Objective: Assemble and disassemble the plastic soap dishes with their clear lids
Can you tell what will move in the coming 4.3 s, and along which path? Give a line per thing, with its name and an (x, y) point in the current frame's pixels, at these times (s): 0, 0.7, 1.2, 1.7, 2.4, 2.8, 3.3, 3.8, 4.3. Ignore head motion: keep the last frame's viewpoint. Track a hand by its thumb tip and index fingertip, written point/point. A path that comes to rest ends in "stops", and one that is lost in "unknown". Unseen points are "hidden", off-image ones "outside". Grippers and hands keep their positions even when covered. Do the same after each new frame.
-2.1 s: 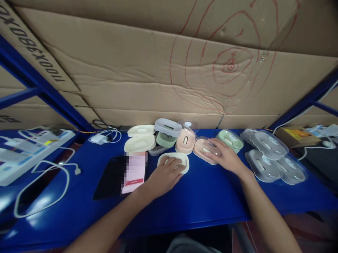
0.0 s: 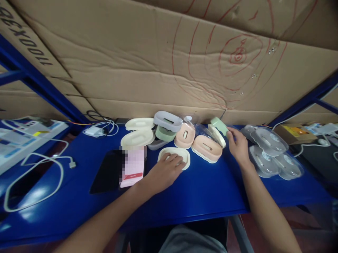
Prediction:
green soap dish insert: (220, 126) (225, 132) (225, 132) (225, 132) (225, 132) (225, 132) (225, 132) (225, 132) hidden
grey soap dish insert: (270, 141) (226, 130) (211, 130) (206, 132) (207, 128) stops
clear lid of a grey dish: (270, 139) (227, 128) (220, 121) (225, 121) stops
cream soap dish base: hidden hidden (214, 140) (225, 143) (222, 146) (222, 146) (222, 146) (222, 146) hidden
grey soap dish insert: (263, 162) (263, 162) (263, 162) (263, 162) (257, 158) (254, 157) (244, 171) (239, 170) (223, 138)
clear lid of a grey dish: (264, 160) (264, 160) (264, 160) (264, 160) (258, 156) (254, 154) (257, 157) (257, 163) (257, 163)
cream soap dish base: hidden hidden hidden hidden hidden hidden (242, 179) (232, 177) (232, 176)
right hand: (229, 132)/(225, 128) (228, 135)/(233, 122) (219, 125)/(218, 120) (207, 139)/(206, 135) (239, 129)/(245, 123) (251, 154)/(259, 147) (256, 163)/(258, 156) (240, 182)/(239, 171) (228, 152)/(227, 142)

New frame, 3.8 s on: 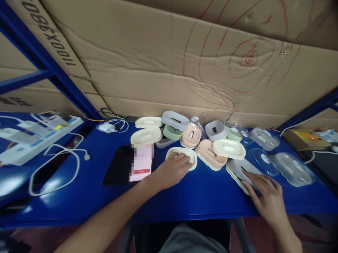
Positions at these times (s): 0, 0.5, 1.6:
grey soap dish insert: (246, 172) (230, 139) (216, 147)
cream soap dish base: (238, 179) (238, 177) (218, 128)
right hand: (246, 184)/(245, 173) (234, 153)/(234, 144) (222, 142)/(217, 136)

